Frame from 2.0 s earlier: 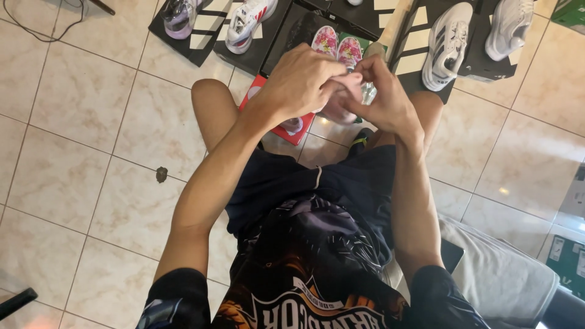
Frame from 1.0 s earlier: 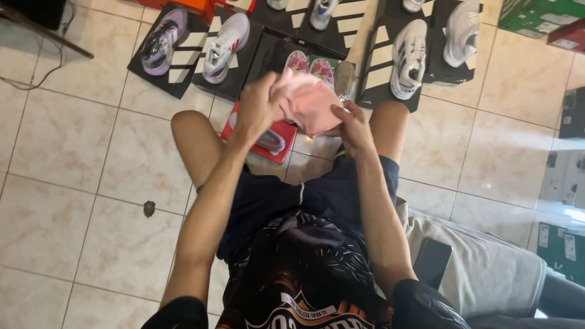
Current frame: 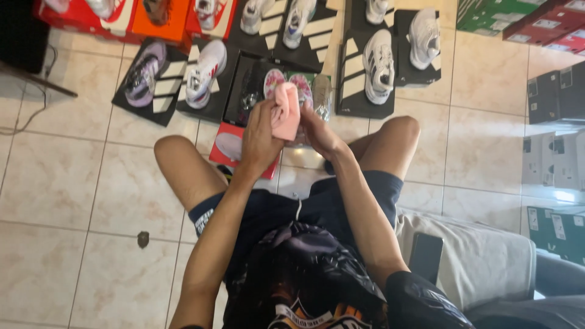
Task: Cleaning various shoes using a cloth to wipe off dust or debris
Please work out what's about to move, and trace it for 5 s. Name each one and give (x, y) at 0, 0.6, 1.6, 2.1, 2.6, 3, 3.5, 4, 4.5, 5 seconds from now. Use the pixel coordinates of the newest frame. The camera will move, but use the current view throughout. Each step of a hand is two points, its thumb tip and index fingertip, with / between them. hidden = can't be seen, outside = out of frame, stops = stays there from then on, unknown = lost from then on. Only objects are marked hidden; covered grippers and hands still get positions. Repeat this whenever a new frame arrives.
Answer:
pink cloth: (285, 111) (284, 104) (284, 118) (324, 67) (319, 35) (355, 23) (379, 34) (377, 98) (383, 85) (374, 101)
left hand: (282, 129)/(280, 104) (279, 110)/(277, 97) (289, 137)/(282, 121) (325, 110)/(321, 62) (323, 46)/(327, 29) (356, 41)/(364, 17) outside outside outside outside
right hand: (308, 101)/(284, 106) (306, 107)/(296, 107) (295, 127)/(289, 124) (308, 77)/(315, 72) (357, 45)/(336, 42) (364, 30)/(363, 33) (390, 22)/(397, 22) (384, 92)/(386, 89) (395, 78)/(385, 76) (384, 93)/(382, 90)

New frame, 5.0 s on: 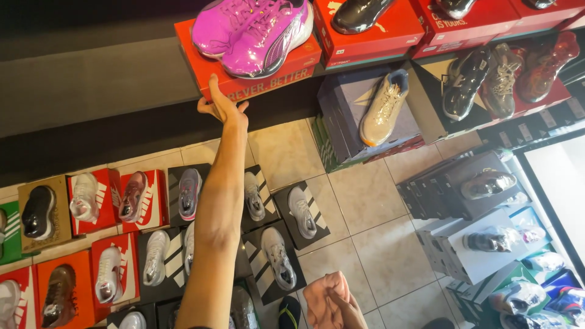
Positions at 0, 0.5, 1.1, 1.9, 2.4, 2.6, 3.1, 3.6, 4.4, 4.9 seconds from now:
pink cloth: (325, 300) (326, 302) (327, 319) outside outside outside outside outside outside outside
red Puma shoebox: (251, 66) (247, 99) (207, 277) outside outside outside outside outside outside outside
plastic-wrapped pair of purple sneakers: (253, 37) (254, 71) outside outside outside outside outside outside outside outside
left hand: (213, 79)/(209, 93) (200, 115)/(202, 116) (142, 247)/(153, 230) outside outside outside outside outside outside outside
right hand: (331, 292)/(327, 282) (334, 293)/(328, 287) (339, 308)/(331, 304) outside outside/(258, 308) outside/(256, 299) outside/(269, 326) outside/(265, 326) (287, 303)/(279, 297) (284, 310)/(277, 312)

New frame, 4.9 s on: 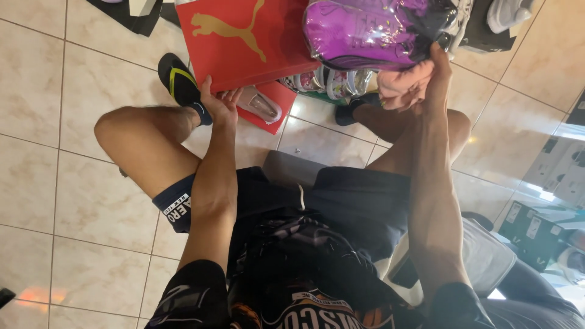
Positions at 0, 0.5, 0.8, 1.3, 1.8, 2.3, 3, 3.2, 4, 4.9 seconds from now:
pink cloth: (404, 87) (406, 81) (402, 76) (397, 74) (388, 81) (383, 140) (368, 166) (355, 167) (361, 161) outside
red Puma shoebox: (247, 38) outside outside outside (184, 106) stops
plastic-wrapped pair of purple sneakers: (379, 32) (384, 22) (380, 19) (373, 20) (352, 23) (330, 82) (279, 128) (273, 114) (303, 97) (284, 98)
left hand: (207, 79)/(216, 74) (201, 57)/(214, 62) (198, 56)/(216, 53) (192, 54)/(218, 55) (274, 91)/(263, 71) (313, 168)/(285, 104) (187, 122)/(227, 57) (197, 113)/(232, 53) (270, 122)/(273, 83) (257, 105)/(255, 73)
right hand: (436, 47)/(418, 45) (444, 42)/(428, 39) (437, 39)/(422, 33) (429, 39)/(414, 29) (417, 43)/(408, 29) (417, 102)/(394, 89) (382, 120)/(357, 128) (369, 126)/(347, 135) (360, 139)/(350, 111) (432, 268)/(432, 231)

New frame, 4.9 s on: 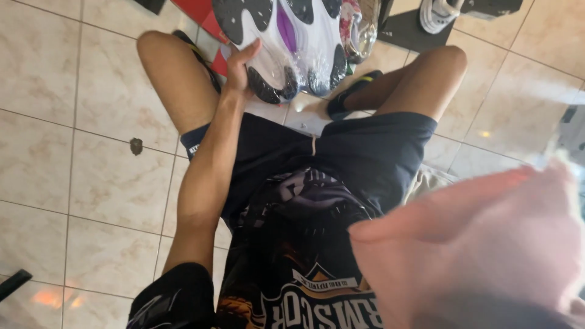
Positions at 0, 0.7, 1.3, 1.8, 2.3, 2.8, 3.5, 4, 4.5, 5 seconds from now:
pink cloth: (471, 247) (460, 39) outside outside outside (318, 24) (322, 39) (298, 7) (315, 7) (313, 77)
plastic-wrapped pair of purple sneakers: (285, 41) (287, 36) (295, 42) (303, 41) (289, 46) (278, 39) (278, 40) (285, 43) (304, 52) (291, 44)
left hand: (260, 44)/(258, 18) (264, 42)/(256, 12) (285, 69)/(282, 50) (285, 72)/(285, 56) (276, 77)/(270, 36) (261, 56)/(258, 32) (253, 47)/(260, 31) (256, 47)/(265, 30) (279, 53)/(292, 47) (258, 33)/(274, 26)
right hand: outside (480, 36)/(450, 24) (246, 12)/outside (264, 2)/outside outside (311, 54)/(304, 27) (291, 77)/(287, 45) (304, 23)/outside (315, 4)/outside (308, 97)/(305, 67)

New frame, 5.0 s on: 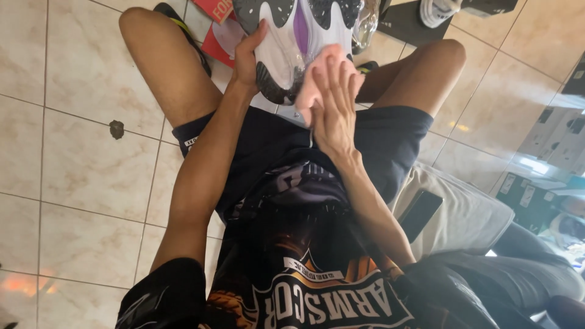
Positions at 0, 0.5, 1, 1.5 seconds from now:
pink cloth: (322, 80) (303, 47) (317, 37) (333, 20)
plastic-wrapped pair of purple sneakers: (297, 41) (309, 45) (322, 56) (323, 67)
left hand: (264, 28)/(280, 21) (262, 34)/(287, 24) (293, 65)/(295, 53) (299, 89)/(306, 59)
right hand: (315, 100)/(315, 69) (285, 49)/(300, 11) (293, 44)/(294, 11) (331, 14)/(330, 9)

